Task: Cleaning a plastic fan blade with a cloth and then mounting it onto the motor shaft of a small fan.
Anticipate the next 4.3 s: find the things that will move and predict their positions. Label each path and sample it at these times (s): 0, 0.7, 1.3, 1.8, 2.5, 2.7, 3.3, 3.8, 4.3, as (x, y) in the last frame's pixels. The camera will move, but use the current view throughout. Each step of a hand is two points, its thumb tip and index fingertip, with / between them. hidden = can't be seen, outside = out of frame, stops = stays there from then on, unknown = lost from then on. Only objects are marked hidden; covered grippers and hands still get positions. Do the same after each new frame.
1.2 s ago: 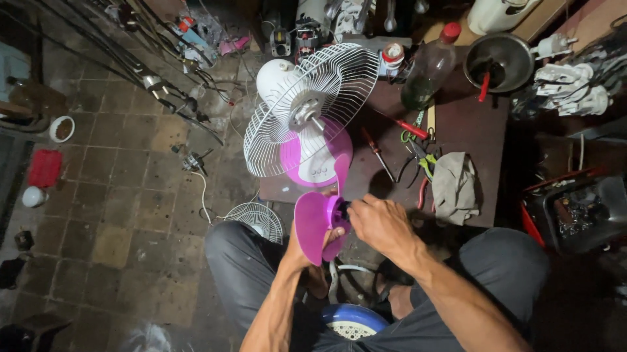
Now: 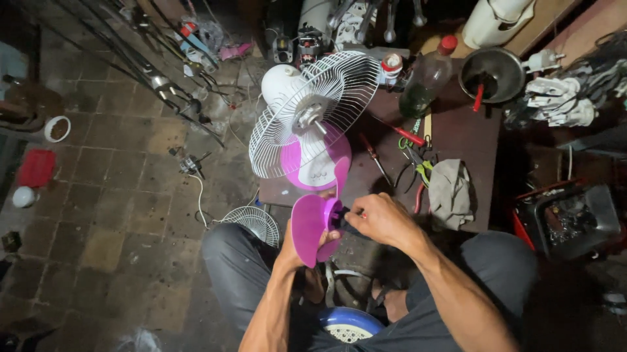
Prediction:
pink plastic fan blade: (328, 215) (317, 204) (336, 209) (324, 207) (323, 209) (328, 214) (305, 208) (320, 211) (324, 215)
dark cloth wrapped on a red-handled screwdriver: (345, 215) (361, 220) (350, 211) (337, 210) (344, 210) (344, 211) (345, 213) (341, 215) (343, 229)
left hand: (341, 233)/(331, 199) (329, 219)/(315, 182) (343, 226)/(330, 189) (342, 222)/(328, 212) (335, 221)/(330, 212) (345, 227)/(334, 224) (315, 229)/(304, 193) (332, 229)/(324, 219) (334, 226)/(328, 202)
right hand: (353, 218)/(357, 223) (368, 219)/(369, 218) (353, 215)/(363, 220) (339, 212)/(348, 213) (349, 213)/(356, 215) (347, 213)/(359, 219) (346, 218)/(353, 218) (339, 222)/(343, 220) (346, 230)/(346, 233)

